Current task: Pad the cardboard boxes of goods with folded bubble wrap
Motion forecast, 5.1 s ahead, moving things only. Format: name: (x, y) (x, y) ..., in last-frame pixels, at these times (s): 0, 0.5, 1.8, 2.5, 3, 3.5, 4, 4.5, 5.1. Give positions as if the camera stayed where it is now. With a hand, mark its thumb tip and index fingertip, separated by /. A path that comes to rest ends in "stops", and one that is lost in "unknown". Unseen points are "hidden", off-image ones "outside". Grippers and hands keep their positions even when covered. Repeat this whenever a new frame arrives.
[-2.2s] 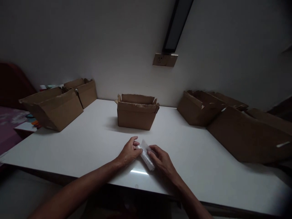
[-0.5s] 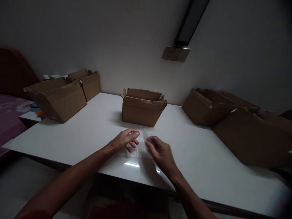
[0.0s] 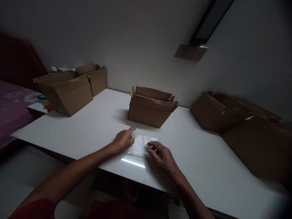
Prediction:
cardboard box with white and purple packs: (151, 108) (151, 108) (151, 109) (152, 120) (153, 122) (153, 122) (153, 122) (153, 122) (158, 120)
bubble wrap sheet: (141, 147) (144, 148) (138, 150) (139, 162) (136, 164) (161, 102) (154, 110) (155, 111) (156, 111)
left hand: (131, 139)/(135, 130) (134, 145)/(139, 144) (124, 144)/(124, 131) (122, 155)/(128, 152) (121, 158)/(127, 160) (147, 98)/(151, 98) (146, 110)/(144, 111) (147, 109)/(147, 111) (133, 124)/(131, 115)
right hand: (149, 148)/(147, 145) (152, 142)/(149, 143) (160, 110)/(161, 100) (175, 122)/(172, 120) (152, 160)/(150, 146) (180, 98)/(177, 93) (168, 112)/(166, 111) (167, 109)/(167, 113) (171, 129)/(172, 119)

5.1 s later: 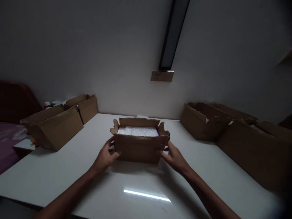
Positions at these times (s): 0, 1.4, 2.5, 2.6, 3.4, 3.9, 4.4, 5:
cardboard box with white and purple packs: (139, 142) (245, 163) (193, 150) stops
cardboard box with red snack packets: (54, 127) (54, 127) (54, 127) (54, 127) (91, 137) (122, 153) (122, 162) (113, 138)
left hand: (119, 149)/(117, 139) (149, 182)/(151, 166) (133, 182)/(137, 174) (112, 157)/(116, 150) (79, 139)/(84, 137) (87, 170)/(79, 152) (94, 187)/(89, 169) (103, 153)/(98, 143)
right hand: (157, 149)/(157, 137) (243, 175)/outside (150, 165)/(152, 155) (141, 164)/(142, 153) (140, 159)/(140, 152) (146, 157)/(140, 153) (145, 172)/(140, 158) (136, 152)/(134, 142)

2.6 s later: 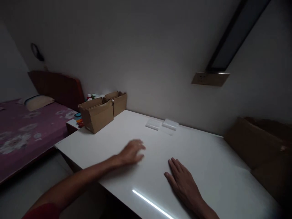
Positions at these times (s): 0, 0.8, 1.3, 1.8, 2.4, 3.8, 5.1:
cardboard box with red snack packets: (97, 116) (124, 131) (149, 153) (146, 164) (137, 136) (146, 139) (150, 139)
left hand: (141, 155)/(144, 149) (118, 130)/(121, 129) (123, 159)/(120, 141) (123, 175)/(119, 157) (132, 148)/(128, 138) (138, 150)/(135, 141) (137, 151)/(136, 142)
right hand: (168, 173)/(169, 162) (169, 167)/(168, 159) (181, 167)/(171, 161) (179, 183)/(171, 166) (167, 159)/(164, 148) (181, 150)/(174, 146) (204, 166)/(198, 158)

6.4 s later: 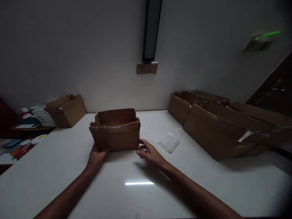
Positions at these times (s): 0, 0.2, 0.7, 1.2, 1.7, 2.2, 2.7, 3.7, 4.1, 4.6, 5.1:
cardboard box with red snack packets: (116, 131) (120, 125) stops
bubble wrap sheet: (165, 141) (165, 141) (161, 148) (152, 160) (152, 163) (151, 158) (155, 160) (154, 160) (159, 169) (158, 172) (157, 172)
left hand: (107, 145)/(102, 139) (112, 140)/(106, 135) (109, 139)/(104, 133) (146, 187)/(148, 165) (145, 186)/(150, 185) (145, 174)/(147, 175) (148, 167)/(149, 155) (148, 177)/(151, 168) (149, 177)/(152, 167) (150, 182)/(154, 170) (150, 183)/(156, 170)
right hand: (138, 150)/(137, 139) (139, 141)/(138, 131) (167, 142)/(166, 140) (165, 172)/(164, 176) (152, 150)/(149, 144) (168, 187)/(160, 168) (168, 184)/(163, 169) (164, 178)/(156, 172) (169, 188)/(164, 176) (170, 185)/(165, 173) (164, 182)/(159, 172)

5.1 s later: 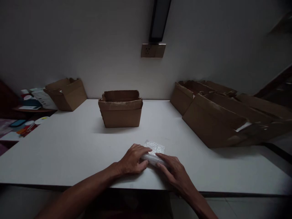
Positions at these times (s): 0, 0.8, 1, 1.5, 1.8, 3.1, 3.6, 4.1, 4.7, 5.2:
cardboard box with red snack packets: (121, 109) (121, 109) (121, 109) (121, 109) (121, 109) (121, 109) (123, 109) (125, 109) (125, 109) (135, 110)
bubble wrap sheet: (154, 153) (152, 149) (147, 152) (148, 147) (151, 129) hidden (129, 106) (125, 106) (184, 89) (184, 89)
left hand: (146, 163)/(153, 152) (146, 146)/(140, 138) (148, 151)/(142, 136) (145, 150)/(144, 134) (129, 130)/(129, 122) (125, 136)/(129, 133) (125, 137)/(130, 132) (125, 135)/(129, 133) (112, 126)/(114, 120) (122, 118)/(118, 112)
right hand: (159, 163)/(156, 154) (161, 155)/(158, 150) (156, 158)/(153, 152) (151, 148)/(149, 145) (152, 128)/(153, 127) unknown

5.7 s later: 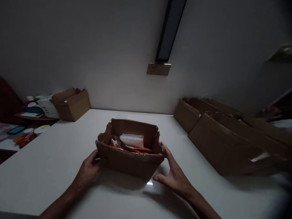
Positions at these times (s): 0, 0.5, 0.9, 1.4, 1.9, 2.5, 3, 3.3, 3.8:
cardboard box with red snack packets: (130, 150) (144, 141) (170, 125) (172, 121) (174, 120) (177, 117) stops
cardboard box with white carton: (72, 104) (72, 104) (72, 104) (72, 104) (72, 104) (72, 104) (72, 104) (72, 104) (78, 105)
left hand: (106, 159)/(106, 151) (130, 146)/(124, 139) (161, 142)/(156, 128) (164, 135)/(160, 122) (165, 132)/(162, 120) (167, 127)/(165, 117) (167, 143)/(167, 135) (124, 153)/(128, 146) (75, 98)/(72, 95)
right hand: (152, 173)/(160, 143) (161, 159)/(172, 135) (174, 136)/(194, 128) (173, 133)/(193, 126) (173, 131)/(192, 126) (176, 136)/(181, 132) (171, 135)/(171, 139) (159, 140)/(159, 138) (140, 146)/(138, 138)

